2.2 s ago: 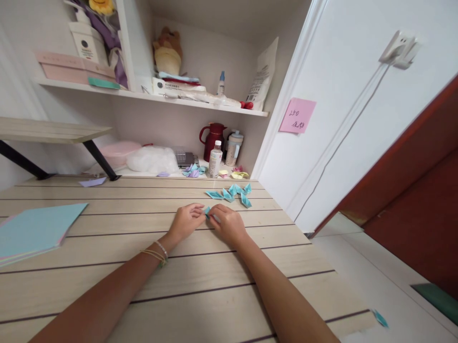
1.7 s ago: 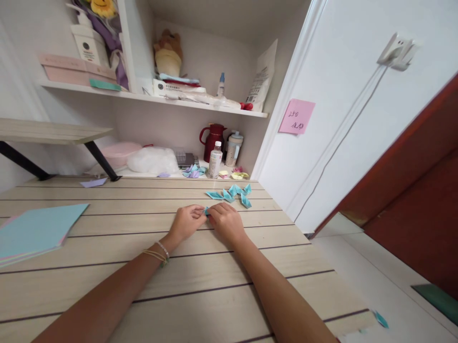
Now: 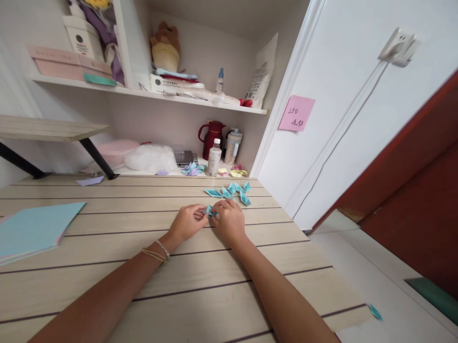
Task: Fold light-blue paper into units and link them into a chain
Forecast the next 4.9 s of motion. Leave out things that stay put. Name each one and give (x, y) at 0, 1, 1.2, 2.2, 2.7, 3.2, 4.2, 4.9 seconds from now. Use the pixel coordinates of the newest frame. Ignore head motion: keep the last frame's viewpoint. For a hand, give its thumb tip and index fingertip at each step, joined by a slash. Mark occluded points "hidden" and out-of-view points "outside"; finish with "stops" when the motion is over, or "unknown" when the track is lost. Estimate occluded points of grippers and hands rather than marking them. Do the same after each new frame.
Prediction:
small folded light-blue paper unit: (210, 211) (208, 210) (209, 209) (203, 205) (208, 208) (207, 206) (207, 207) (245, 196)
left hand: (209, 217)/(210, 211) (207, 216)/(210, 210) (206, 212)/(207, 206) (206, 211)/(205, 205) (205, 208)/(202, 206) (204, 207)/(200, 200) (203, 204)/(203, 201) (80, 230)/(86, 224)
right hand: (215, 215)/(212, 214) (212, 215)/(211, 218) (214, 213)/(211, 216) (211, 209)/(210, 203) (209, 214)/(211, 208) (211, 210)/(212, 204) (219, 209)/(213, 209) (247, 199)/(246, 188)

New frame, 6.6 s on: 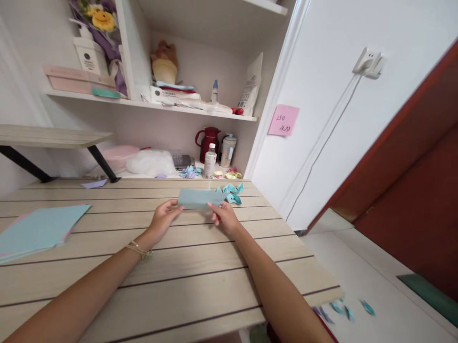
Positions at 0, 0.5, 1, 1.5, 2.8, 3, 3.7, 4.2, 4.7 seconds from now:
light-blue square paper sheet: (200, 198) (205, 202) (200, 203) (194, 207) (193, 207) (193, 207) (193, 207) (194, 208) (197, 206)
left hand: (185, 209)/(183, 204) (188, 215)/(186, 218) (187, 216)/(179, 197) (189, 215)/(184, 204) (191, 217)/(187, 208) (191, 217)/(187, 208) (191, 217)/(186, 207) (192, 220)/(187, 208) (189, 216)/(185, 207)
right hand: (209, 205)/(209, 208) (214, 208)/(212, 209) (207, 208)/(217, 195) (198, 215)/(201, 209) (197, 217)/(199, 211) (197, 217)/(199, 211) (195, 220)/(200, 210) (197, 219)/(201, 210) (199, 218)/(204, 206)

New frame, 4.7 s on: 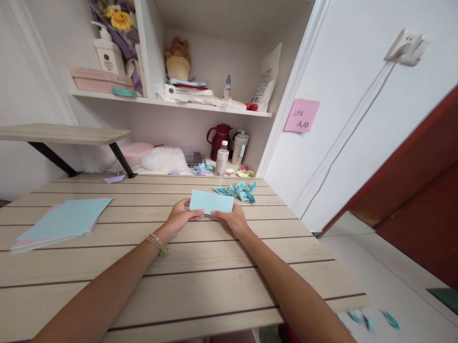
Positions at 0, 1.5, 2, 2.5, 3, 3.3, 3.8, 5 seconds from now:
light-blue square paper sheet: (212, 202) (209, 200) (208, 200) (205, 198) (202, 196) (203, 196) (202, 200) (210, 199)
left hand: (204, 212)/(200, 203) (208, 213)/(207, 211) (207, 211)/(207, 211) (206, 210)/(206, 211) (202, 207)/(203, 209) (203, 206)/(202, 209) (198, 204)/(199, 203) (203, 211)/(202, 210)
right hand: (215, 214)/(218, 203) (213, 212)/(217, 202) (213, 212)/(218, 201) (213, 212)/(218, 199) (215, 211)/(223, 197) (215, 210)/(221, 198) (213, 226)/(211, 202) (218, 209)/(219, 210)

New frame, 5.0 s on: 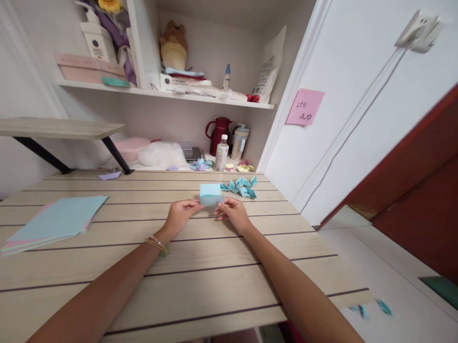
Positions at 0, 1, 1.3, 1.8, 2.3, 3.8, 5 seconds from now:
left hand: (203, 208)/(202, 207) (205, 207)/(203, 203) (202, 204)/(200, 202) (203, 204)/(202, 203) (207, 208)/(206, 212) (208, 210)/(206, 215) (208, 212)/(206, 216)
right hand: (218, 205)/(220, 207) (219, 203)/(224, 195) (212, 208)/(219, 196) (214, 207)/(218, 198) (219, 203)/(220, 195) (223, 200)/(218, 199) (219, 203)/(219, 208)

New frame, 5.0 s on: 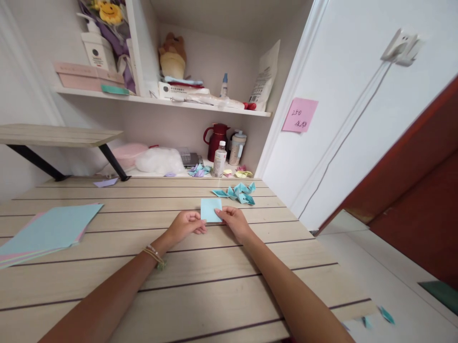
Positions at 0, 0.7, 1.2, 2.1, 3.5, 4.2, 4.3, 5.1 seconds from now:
left hand: (207, 220)/(205, 225) (207, 217)/(203, 218) (208, 219)/(203, 219) (208, 218)/(209, 213) (206, 219)/(204, 224) (203, 212)/(204, 208) (203, 212)/(204, 208) (207, 221)/(207, 213)
right hand: (218, 211)/(218, 216) (217, 210)/(219, 218) (220, 206)/(220, 212) (217, 209)/(216, 215) (211, 219)/(207, 207) (216, 217)/(210, 218) (214, 219)/(208, 222) (216, 211)/(221, 213)

